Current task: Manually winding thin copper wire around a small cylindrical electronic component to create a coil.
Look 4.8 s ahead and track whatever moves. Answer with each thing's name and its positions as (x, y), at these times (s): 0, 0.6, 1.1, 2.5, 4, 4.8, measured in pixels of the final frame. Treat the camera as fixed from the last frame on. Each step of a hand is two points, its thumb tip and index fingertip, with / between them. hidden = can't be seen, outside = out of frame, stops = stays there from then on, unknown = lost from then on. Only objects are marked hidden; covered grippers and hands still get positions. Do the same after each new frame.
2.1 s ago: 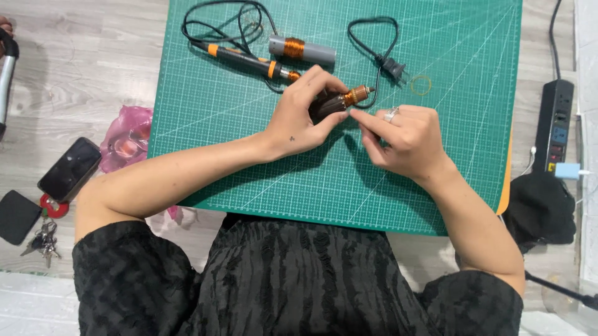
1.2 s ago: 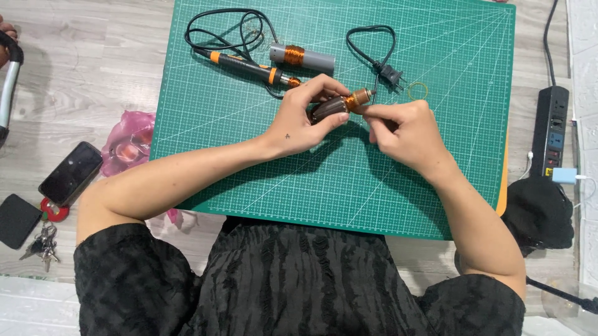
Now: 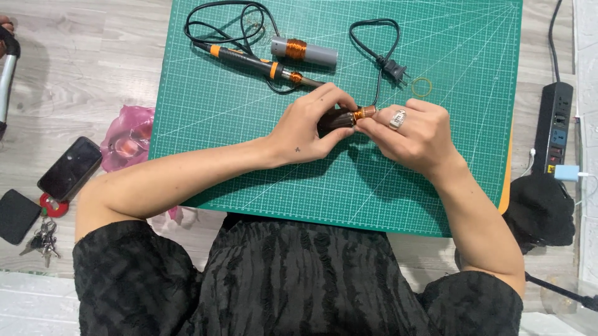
motor armature with copper winding: (344, 119) (339, 105) (348, 120) (341, 109) (351, 135) (344, 121)
left hand: (350, 127)/(356, 109) (346, 112)/(349, 92) (356, 130)/(360, 109) (349, 116)/(353, 95) (355, 145)/(365, 106) (351, 129)/(355, 112)

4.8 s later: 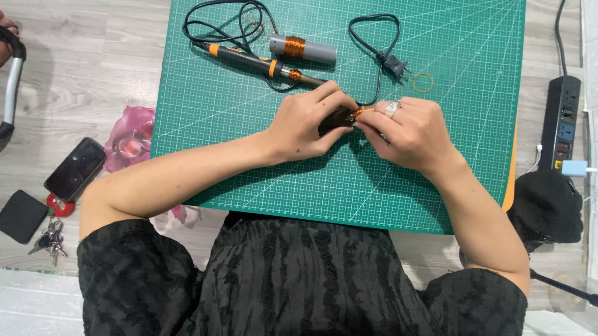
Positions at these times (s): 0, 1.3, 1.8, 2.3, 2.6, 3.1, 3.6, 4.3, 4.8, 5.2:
motor armature with copper winding: (344, 118) (341, 99) (345, 103) (352, 126) (347, 127) (339, 100) (344, 97) (351, 132) (345, 119) (341, 113)
left hand: (351, 125)/(354, 108) (347, 105)/(352, 86) (348, 105)/(355, 90) (357, 136)/(364, 114) (352, 134)/(362, 102) (347, 110)/(350, 90) (347, 98)/(354, 84) (358, 140)/(362, 127) (354, 128)/(357, 106) (348, 122)/(352, 104)
right hand: (358, 115)/(362, 117) (366, 115)/(358, 117) (372, 109)/(364, 108) (367, 105)/(367, 107) (360, 109)/(369, 112) (362, 107)/(359, 111) (372, 115)/(361, 109) (370, 112)/(372, 108) (362, 105)/(369, 111) (356, 112)/(360, 119)

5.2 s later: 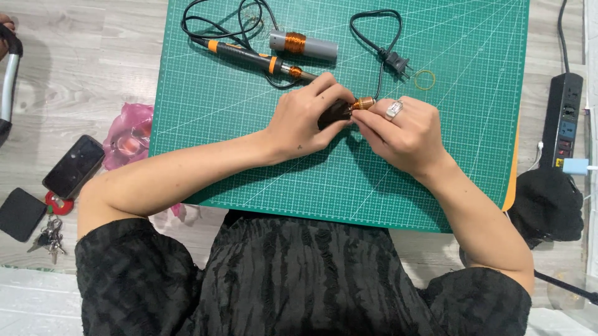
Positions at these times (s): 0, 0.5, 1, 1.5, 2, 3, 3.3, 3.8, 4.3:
motor armature with copper winding: (341, 110) (336, 96) (339, 96) (347, 96) (347, 95) (349, 138) (345, 117) (344, 97) (342, 90)
left hand: (349, 119)/(353, 101) (344, 107)/(338, 85) (349, 109)/(347, 85) (349, 92)/(359, 80) (345, 91)/(354, 83) (357, 146)/(362, 119) (356, 125)/(358, 105) (345, 96)/(349, 85) (340, 82)/(348, 77)
right hand: (357, 110)/(361, 117) (373, 115)/(357, 107) (376, 112)/(361, 106) (374, 109)/(359, 111) (374, 113)/(361, 105) (368, 118)/(368, 117) (364, 114)/(365, 122) (365, 121)/(357, 107) (371, 114)/(363, 109)

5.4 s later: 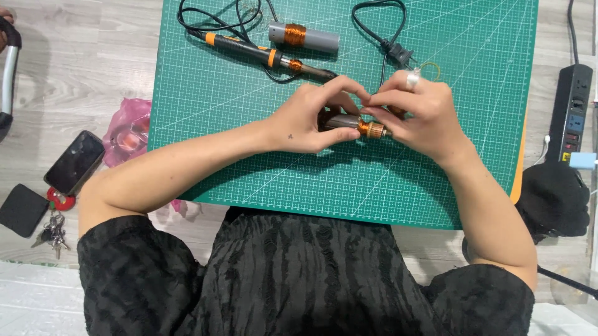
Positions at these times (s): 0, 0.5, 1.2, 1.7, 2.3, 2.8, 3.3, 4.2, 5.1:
motor armature with copper winding: (351, 124) (343, 110) (343, 82) (339, 80) (345, 111) (347, 120) (341, 99) (343, 87) (349, 131)
left hand: (360, 132)/(367, 100) (356, 117)/(358, 104) (345, 84)/(344, 70) (337, 73)/(342, 63) (347, 96)/(358, 88) (357, 129)/(359, 115) (355, 107)/(359, 95) (340, 78)/(352, 68) (358, 137)/(367, 104)
right hand: (371, 102)/(369, 105) (365, 104)/(366, 112) (372, 108)/(359, 100) (377, 102)/(362, 95) (374, 104)/(360, 105) (366, 105)/(370, 110) (365, 105)/(359, 111) (371, 105)/(362, 99) (368, 111)/(367, 115)

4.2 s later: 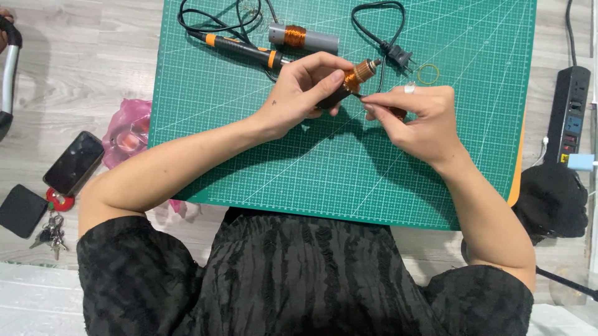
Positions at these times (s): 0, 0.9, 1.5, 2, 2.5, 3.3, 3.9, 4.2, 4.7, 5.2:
motor armature with copper winding: (343, 88) (349, 132) (342, 99) (336, 79) (339, 82) (346, 116) (343, 127) (340, 120) (337, 95) (334, 85)
small bundle of copper wire: (398, 113) (391, 120) (389, 126) (387, 131) (396, 123) hidden hidden hidden hidden hidden
left hand: (341, 79)/(353, 70) (359, 138)/(367, 105) (354, 110)/(355, 89) (345, 88)/(344, 64) (341, 85)/(341, 67) (347, 131)/(360, 104) (333, 134)/(355, 107) (334, 130)/(346, 114) (332, 105)/(343, 83) (334, 99)/(341, 73)
right hand: (371, 106)/(363, 100) (368, 112)/(367, 116) (364, 110)/(361, 113) (363, 118)/(356, 94) (376, 112)/(358, 97) (372, 118)/(366, 114) (360, 111)/(363, 117) (361, 112)/(363, 119) (352, 124)/(349, 125) (354, 121)/(342, 99)

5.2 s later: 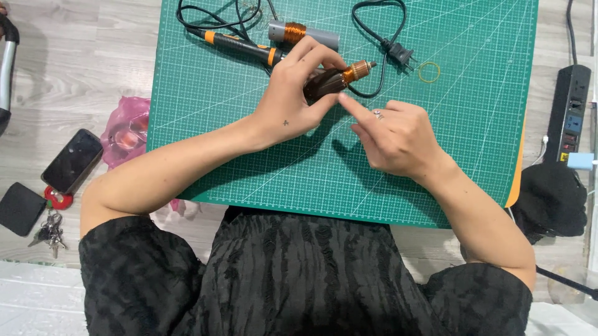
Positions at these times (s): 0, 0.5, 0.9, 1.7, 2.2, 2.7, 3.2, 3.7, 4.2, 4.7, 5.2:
motor armature with copper winding: (335, 80) (337, 71) (341, 72) (336, 63) (344, 77) (345, 83) (351, 89) (348, 93) (351, 95) (349, 97) (355, 88)
small bundle of copper wire: hidden hidden (409, 104) (410, 104) (408, 104) (406, 108) (405, 112) (400, 118) (399, 116) (395, 118) hidden
left hand: (335, 94)/(342, 68) (343, 91)/(342, 52) (346, 94)/(349, 57) (342, 80)/(342, 46) (336, 70)/(354, 58) (349, 104)/(349, 77) (352, 88)/(368, 66) (351, 119)/(353, 85) (346, 93)/(355, 70) (354, 120)/(354, 83) (350, 95)/(362, 77)
right hand: (355, 117)/(344, 94) (374, 104)/(356, 85) (388, 93)/(370, 84) (389, 92)/(370, 82) (385, 93)/(368, 82) (382, 97)/(366, 89) (376, 96)/(366, 78) (373, 110)/(370, 87) (366, 107)/(367, 82) (361, 105)/(356, 80) (372, 95)/(361, 69)

